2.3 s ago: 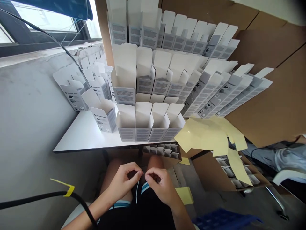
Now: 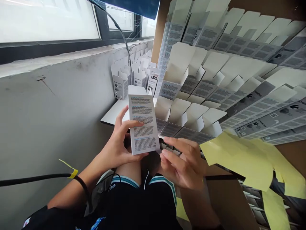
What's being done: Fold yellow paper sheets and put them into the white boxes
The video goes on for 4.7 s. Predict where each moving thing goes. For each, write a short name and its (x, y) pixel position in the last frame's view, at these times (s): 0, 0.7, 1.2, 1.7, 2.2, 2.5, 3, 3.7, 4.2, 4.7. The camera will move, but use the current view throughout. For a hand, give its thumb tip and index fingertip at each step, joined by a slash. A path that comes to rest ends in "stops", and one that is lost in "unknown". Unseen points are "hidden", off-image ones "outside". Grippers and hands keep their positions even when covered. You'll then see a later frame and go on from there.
white printed open box: (143, 121) (146, 118) (144, 118) (150, 125) (156, 127) (208, 129) (238, 55) (203, 76) (201, 74) (195, 77)
left hand: (146, 153)/(143, 126) (148, 148)/(146, 122) (147, 150)/(143, 123) (148, 157)/(145, 128) (153, 156)/(154, 142) (164, 155)/(189, 159) (182, 110)/(180, 97) (178, 114)/(181, 102) (179, 115)/(182, 102) unknown
right hand: (161, 154)/(160, 153) (158, 157)/(154, 151) (153, 164)/(153, 155) (154, 154)/(151, 151) (156, 160)/(159, 156) (194, 160)/(195, 132) (213, 84)/(226, 67) (190, 97)/(200, 78) (192, 96)/(193, 86) (190, 99)/(190, 85)

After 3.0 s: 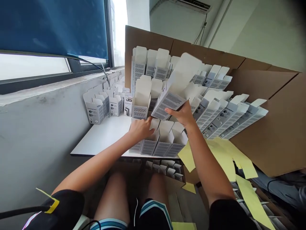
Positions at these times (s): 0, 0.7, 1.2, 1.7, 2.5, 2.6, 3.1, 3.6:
yellow glossy paper sheet: (210, 155) (210, 155) (210, 155) (210, 155) (210, 155) (210, 155) (210, 155) (203, 154)
white printed open box: (175, 91) (162, 101) (161, 100) (157, 102) stops
white printed open box: (95, 110) (95, 110) (95, 110) (95, 110) (95, 110) (95, 110) (103, 118) (120, 129)
right hand: (166, 109)/(173, 96) (157, 117)/(162, 102) (159, 116)/(159, 108) (158, 118)/(156, 107) (184, 144)/(197, 131) (190, 160)/(197, 152) (199, 170)/(202, 168) (193, 167)/(203, 168)

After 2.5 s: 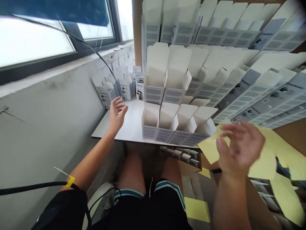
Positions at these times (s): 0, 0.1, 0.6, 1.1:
yellow glossy paper sheet: (218, 144) (218, 144) (218, 144) (242, 150)
white printed open box: (106, 94) (106, 94) (114, 103) (130, 115)
left hand: (126, 104)/(119, 96) (113, 95)/(104, 88) (114, 102)/(108, 101) (126, 124)/(124, 118)
right hand: (214, 137)/(241, 120) (217, 155)/(230, 146) (225, 164)/(229, 162) (216, 160)/(229, 160)

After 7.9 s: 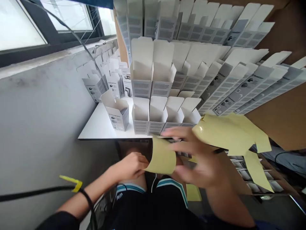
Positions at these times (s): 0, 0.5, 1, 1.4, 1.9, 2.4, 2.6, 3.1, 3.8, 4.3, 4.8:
yellow glossy paper sheet: (162, 157) (150, 169) (148, 154) (150, 151) (152, 161) (158, 187) (155, 181) (158, 171) (160, 180) (172, 183) (177, 189)
left hand: (148, 169)/(147, 173) (141, 147)/(143, 141) (140, 143)/(140, 136) (136, 141)/(135, 126) (139, 153)/(144, 151) (152, 159)/(151, 154) (145, 164)/(144, 161) (158, 177)/(157, 175) (150, 172)/(152, 177) (162, 172)/(163, 176) (166, 169)/(166, 172)

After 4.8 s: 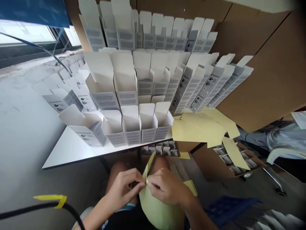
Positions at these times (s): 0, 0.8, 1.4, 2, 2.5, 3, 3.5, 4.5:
yellow glossy paper sheet: (157, 201) (145, 179) (151, 174) (190, 132) (187, 132) (187, 132) (188, 132) (180, 139)
left hand: (144, 182)/(145, 185) (144, 181)/(148, 180) (134, 169)/(134, 175) (139, 172)/(138, 181) (142, 176)/(140, 183) (142, 177)/(140, 184) (144, 177)/(142, 185) (133, 173)/(135, 175)
right hand: (151, 185)/(158, 188) (151, 181)/(158, 190) (174, 179)/(183, 187) (197, 127)/(197, 128) (189, 130)/(189, 126) (182, 131)/(182, 125) (179, 129)/(180, 123) (139, 172)/(138, 175)

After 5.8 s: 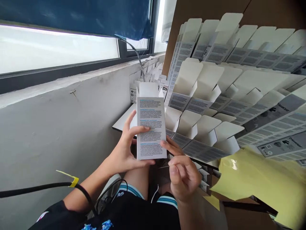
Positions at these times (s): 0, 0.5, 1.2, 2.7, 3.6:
white printed open box: (151, 124) (158, 121) (158, 119) (162, 125) (241, 139)
left hand: (154, 163)/(149, 130) (160, 159)/(157, 130) (160, 153)/(157, 128) (160, 158)/(162, 134) (189, 156)/(230, 166)
right hand: (171, 164)/(167, 166) (177, 159)/(175, 160) (169, 156)/(169, 154) (168, 158)/(166, 157) (236, 170)/(232, 141)

